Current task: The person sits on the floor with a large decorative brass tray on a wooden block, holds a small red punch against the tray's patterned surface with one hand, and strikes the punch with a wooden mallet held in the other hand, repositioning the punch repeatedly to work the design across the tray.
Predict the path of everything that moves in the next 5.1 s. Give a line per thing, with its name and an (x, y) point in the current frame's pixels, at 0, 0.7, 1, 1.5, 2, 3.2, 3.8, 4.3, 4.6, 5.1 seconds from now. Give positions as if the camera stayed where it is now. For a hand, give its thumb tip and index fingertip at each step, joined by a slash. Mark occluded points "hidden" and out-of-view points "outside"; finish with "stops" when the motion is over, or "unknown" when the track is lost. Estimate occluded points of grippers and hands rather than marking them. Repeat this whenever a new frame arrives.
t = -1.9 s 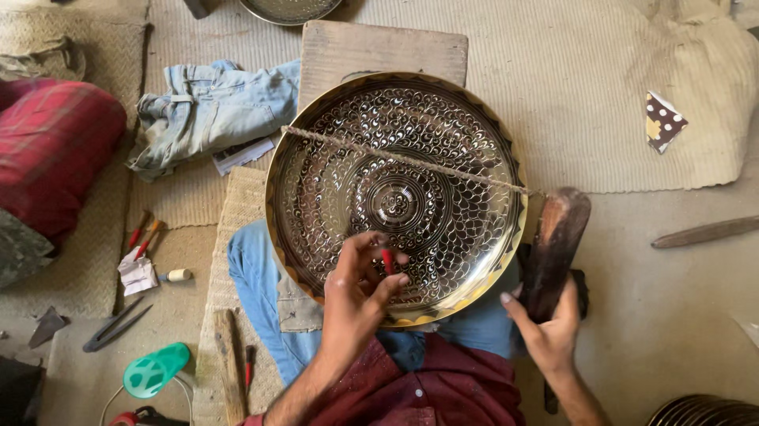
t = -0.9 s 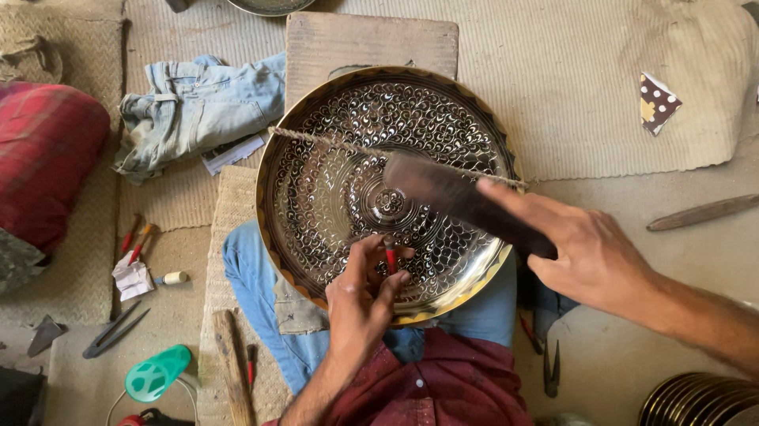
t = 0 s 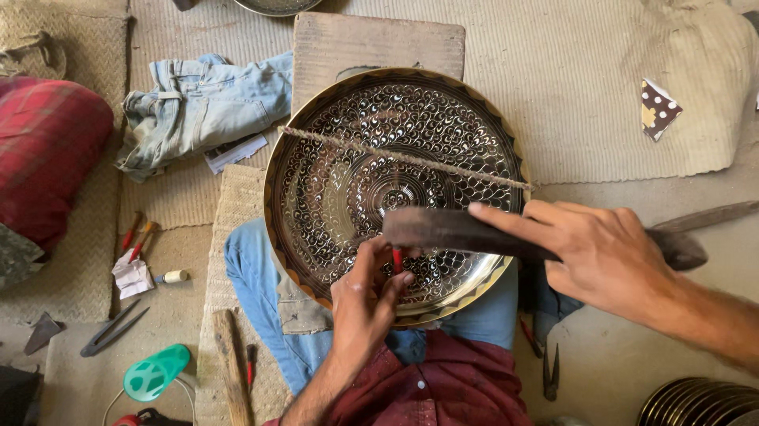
dark wooden mallet: (534, 238) (512, 232) (532, 243) (526, 241) (545, 293) hidden (510, 351) (510, 351) (506, 344) (571, 298)
small red punch: (397, 258) (398, 258) (393, 259) (382, 258) (188, 215) (274, 110) (263, 113) (257, 162) (368, 223) (395, 230)
large patterned brass tray: (397, 198) (397, 198) (397, 198) (397, 198) (397, 198) (389, 197) (376, 199) stops
thin twisted rope: (404, 157) (404, 157) (404, 157) (404, 157) (404, 157) (398, 154) (399, 139) (386, 140) stops
left hand: (404, 275)/(391, 240) (403, 276)/(395, 241) (400, 273)/(389, 240) (395, 269)/(373, 234) (219, 208)/(166, 201) (273, 124)/(272, 100) (264, 125)/(259, 98) (258, 158)/(242, 135) (381, 239)/(370, 203) (404, 247)/(399, 209)
right hand: (555, 258)/(482, 197) (552, 265)/(480, 195) (556, 264)/(482, 201) (557, 259)/(476, 201) (521, 294)/(537, 277) (465, 292)/(459, 312) (509, 165)/(519, 167) (528, 271)/(529, 251) (517, 340)/(505, 307) (514, 305)/(555, 270)

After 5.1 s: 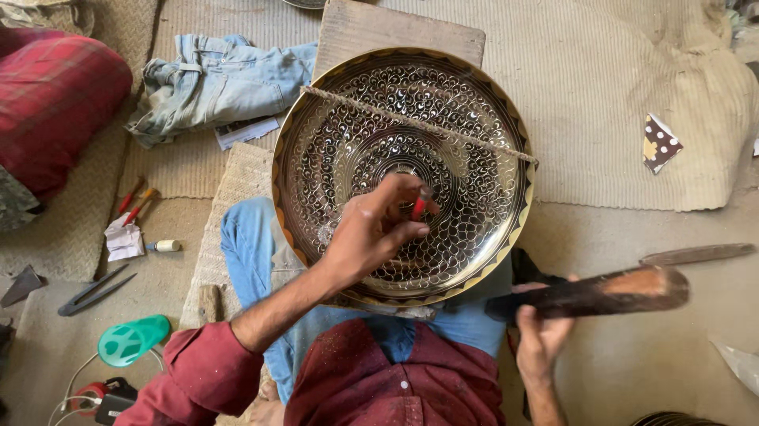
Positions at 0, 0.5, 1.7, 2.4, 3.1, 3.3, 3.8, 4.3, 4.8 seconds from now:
dark wooden mallet: (587, 297) (601, 239) (531, 219) (509, 223) (507, 215) (582, 193) (503, 224) (506, 221) (498, 224)
left hand: (426, 225)/(427, 185) (423, 233)/(428, 192) (423, 233)/(433, 200) (417, 230)/(431, 198) (412, 224)/(424, 196) (411, 236)/(416, 201) stops
right hand: (525, 304)/(569, 273) (540, 282)/(579, 260) (532, 263)/(549, 189) (541, 253)/(526, 188) (528, 252)/(523, 186) (537, 245)/(602, 179) (518, 262)/(519, 192) (524, 258)/(527, 191) (534, 256)/(518, 191)

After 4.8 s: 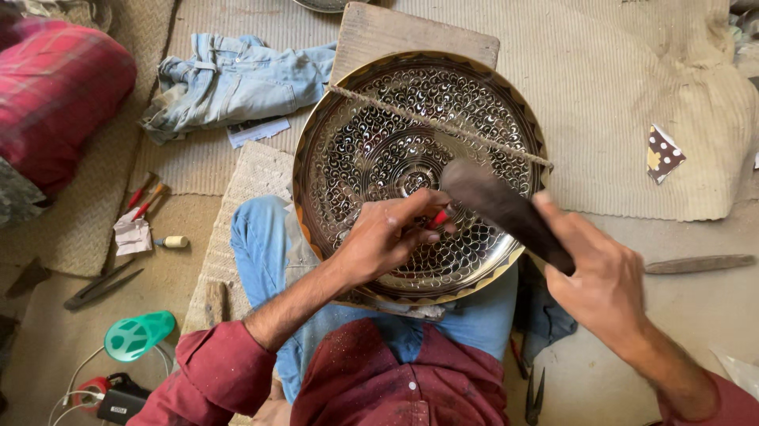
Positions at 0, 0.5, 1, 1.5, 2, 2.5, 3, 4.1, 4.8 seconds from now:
dark wooden mallet: (528, 225) (527, 220) (584, 210) (529, 232) (522, 236) (535, 227) (556, 208) (527, 218) (528, 241)
small red punch: (440, 218) (436, 214) (435, 225) (434, 222) (434, 222) (432, 222) (430, 216) (416, 222) (416, 223)
left hand: (433, 234)/(446, 204) (431, 228)/(443, 198) (431, 244)/(441, 210) (429, 239)/(441, 205) (429, 239)/(439, 208) (429, 238)/(441, 207) (426, 230)/(437, 197) (414, 235)/(420, 207) (412, 236)/(423, 208)
right hand: (558, 258)/(546, 193) (553, 251)/(547, 186) (558, 252)/(623, 191) (531, 274)/(548, 202) (547, 275)/(533, 208) (539, 270)/(557, 194) (538, 261)/(575, 182) (531, 263)/(547, 184) (548, 263)/(509, 199)

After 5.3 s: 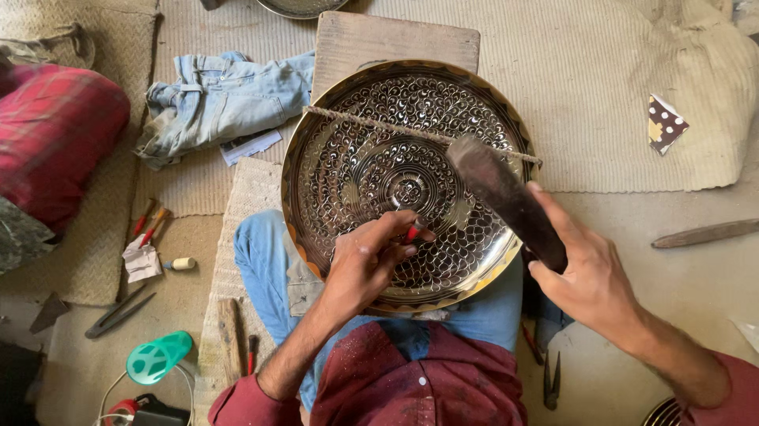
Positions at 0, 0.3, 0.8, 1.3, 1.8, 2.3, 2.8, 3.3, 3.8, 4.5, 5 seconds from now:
dark wooden mallet: (522, 215) (539, 201) (504, 226) (521, 197) (516, 223) (490, 205) (512, 221) (503, 219) (494, 207) (567, 266) (520, 216)
small red punch: (413, 232) (404, 225) (385, 227) (385, 235) (386, 233) (388, 235) (388, 236) (388, 236) (385, 235) (394, 251) (396, 247)
left hand: (407, 243)/(416, 215) (405, 241)/(405, 210) (392, 238)/(384, 212) (395, 249)/(380, 224) (394, 247)/(379, 217) (394, 250)/(384, 221) (392, 251)/(384, 220) (389, 253)/(384, 223) (393, 247)/(384, 223) (403, 266)/(388, 231) (405, 262)/(390, 230)
right hand: (532, 259)/(536, 177) (533, 247)/(559, 171) (535, 254)/(506, 188) (537, 229)/(548, 161) (532, 238)/(471, 184) (525, 234)/(492, 166) (520, 239)/(472, 184) (535, 242)/(477, 177) (536, 230)/(477, 163) (517, 294)/(556, 265) (539, 251)/(546, 183)

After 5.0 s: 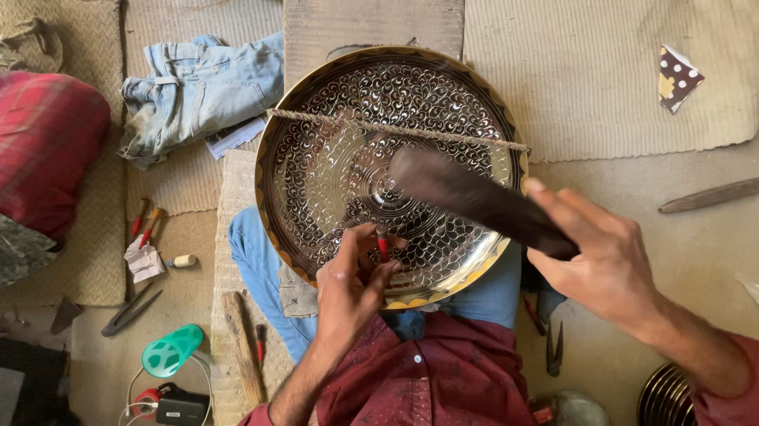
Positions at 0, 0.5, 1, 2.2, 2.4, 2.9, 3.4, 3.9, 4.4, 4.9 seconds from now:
dark wooden mallet: (504, 211) (522, 226) (489, 206) (494, 218) (522, 187) (525, 242) (505, 218) (517, 242) (506, 235) (516, 247)
left hand: (393, 258)/(376, 227) (393, 262)/(373, 224) (392, 259)/(378, 226) (389, 258)/(376, 228) (393, 262)/(383, 227) (388, 262)/(389, 223) (389, 261)/(390, 223) (384, 263)/(390, 226) (384, 253)/(374, 220) (378, 256)/(389, 222)
right hand: (526, 243)/(528, 178) (537, 246)/(475, 183) (535, 247)/(465, 181) (529, 244)/(492, 179) (515, 247)/(523, 160) (537, 259)/(489, 192) (536, 266)/(497, 188) (535, 266)/(493, 186) (537, 265)/(497, 196) (527, 267)/(488, 192)

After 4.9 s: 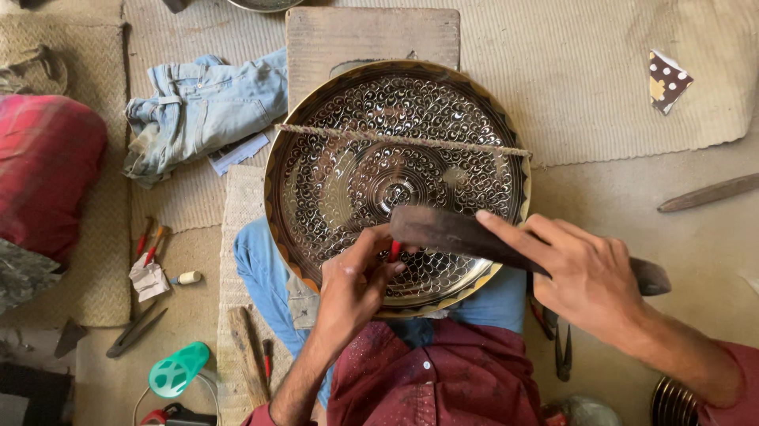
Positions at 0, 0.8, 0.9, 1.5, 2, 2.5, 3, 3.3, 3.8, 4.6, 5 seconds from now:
dark wooden mallet: (524, 248) (525, 248) (509, 225) (521, 206) (547, 184) (524, 249) (503, 236) (525, 252) (510, 226) (517, 264) (515, 264)
left hand: (388, 263)/(398, 229) (386, 263)/(400, 228) (386, 263)/(399, 228) (389, 260)/(386, 229) (392, 265)/(383, 234) (392, 267)/(385, 232) (392, 267)/(388, 231) (390, 268)/(387, 233) (389, 261)/(382, 226) (393, 275)/(395, 234) (394, 271)/(398, 234)
right hand: (535, 268)/(494, 196) (534, 264)/(497, 195) (537, 266)/(499, 196) (528, 254)/(524, 169) (530, 249)/(546, 159) (537, 270)/(490, 205) (533, 271)/(493, 196) (537, 274)/(490, 200) (526, 266)/(510, 181) (528, 288)/(505, 213) (526, 290)/(499, 215)

